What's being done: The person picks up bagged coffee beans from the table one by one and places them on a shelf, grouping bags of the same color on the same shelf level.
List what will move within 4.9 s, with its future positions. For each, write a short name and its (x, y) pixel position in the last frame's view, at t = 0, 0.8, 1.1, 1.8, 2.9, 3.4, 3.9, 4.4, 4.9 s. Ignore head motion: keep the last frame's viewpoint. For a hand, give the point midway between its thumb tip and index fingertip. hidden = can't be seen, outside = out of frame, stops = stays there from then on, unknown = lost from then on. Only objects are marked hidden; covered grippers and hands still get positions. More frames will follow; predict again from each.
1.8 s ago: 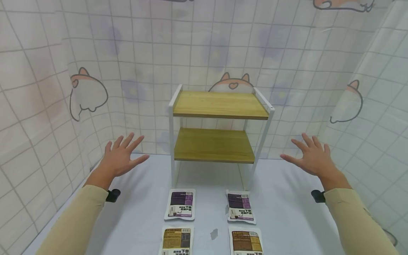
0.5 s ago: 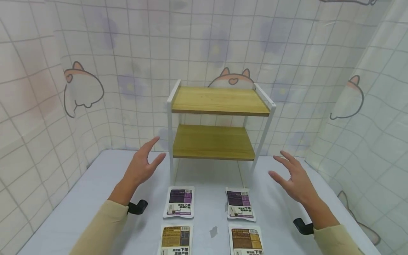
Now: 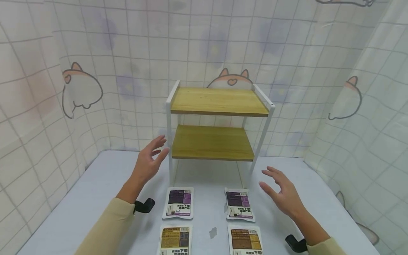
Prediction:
right hand: (258, 175) (248, 190) (247, 194) (247, 203) (245, 205) (245, 205) stops

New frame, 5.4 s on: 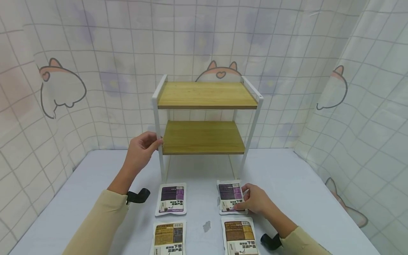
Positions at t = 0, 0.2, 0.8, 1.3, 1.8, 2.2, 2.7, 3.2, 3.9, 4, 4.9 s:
purple and white coffee bag: (231, 198) (231, 197) (231, 196) (233, 195) (232, 195) (232, 194) (232, 193) (232, 190) (233, 188) (232, 188) (233, 185)
right hand: (236, 197) (235, 197) (236, 196) (237, 194) (236, 192) (236, 191) (236, 189) (236, 187) (237, 185) (237, 184) (238, 180)

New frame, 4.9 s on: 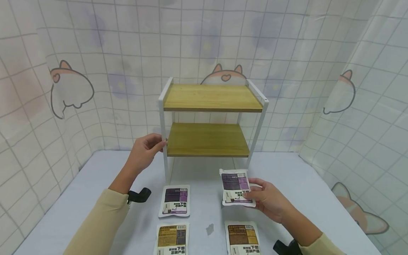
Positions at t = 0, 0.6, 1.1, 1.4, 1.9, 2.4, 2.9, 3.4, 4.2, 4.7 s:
purple and white coffee bag: (237, 188) (239, 182) (240, 175) (240, 171) (243, 165) (244, 157) (246, 148) (249, 136) (249, 120) (248, 113)
right hand: (242, 183) (244, 177) (245, 171) (246, 167) (248, 160) (249, 154) (251, 146) (253, 135) (252, 120) (252, 114)

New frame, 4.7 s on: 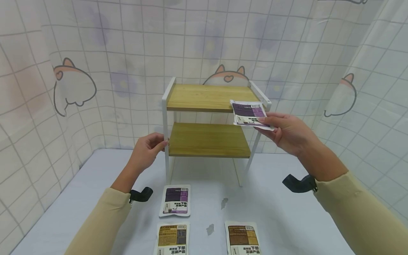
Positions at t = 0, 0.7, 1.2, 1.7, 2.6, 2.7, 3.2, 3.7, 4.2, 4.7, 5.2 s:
purple and white coffee bag: (251, 114) (247, 109) (245, 107) (245, 108) (244, 107) (244, 106) (244, 106) (243, 105) (243, 103) (241, 101) (240, 99)
right hand: (254, 115) (254, 109) (254, 105) (257, 104) (253, 109) (253, 110) (252, 109) (252, 108) (252, 106) (250, 104) (248, 104)

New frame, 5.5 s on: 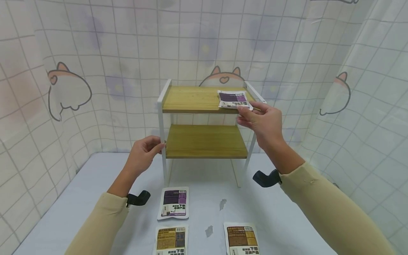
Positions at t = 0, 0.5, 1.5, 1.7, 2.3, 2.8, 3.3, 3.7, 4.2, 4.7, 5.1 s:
right hand: (241, 104) (243, 104) (242, 104) (242, 103) (243, 103) (248, 104) (240, 124) (223, 145) (205, 169) (194, 186) (190, 193)

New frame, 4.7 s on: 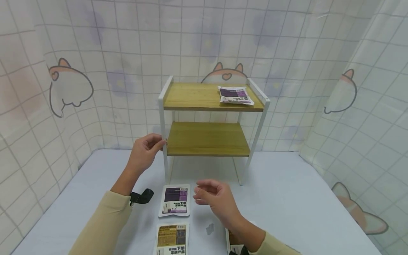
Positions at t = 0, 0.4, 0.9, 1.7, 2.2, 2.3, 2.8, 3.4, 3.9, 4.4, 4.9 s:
right hand: (195, 184) (191, 191) (191, 191) (188, 189) (188, 188) (188, 188) (187, 188) (183, 186) (185, 184) (182, 188) (180, 190)

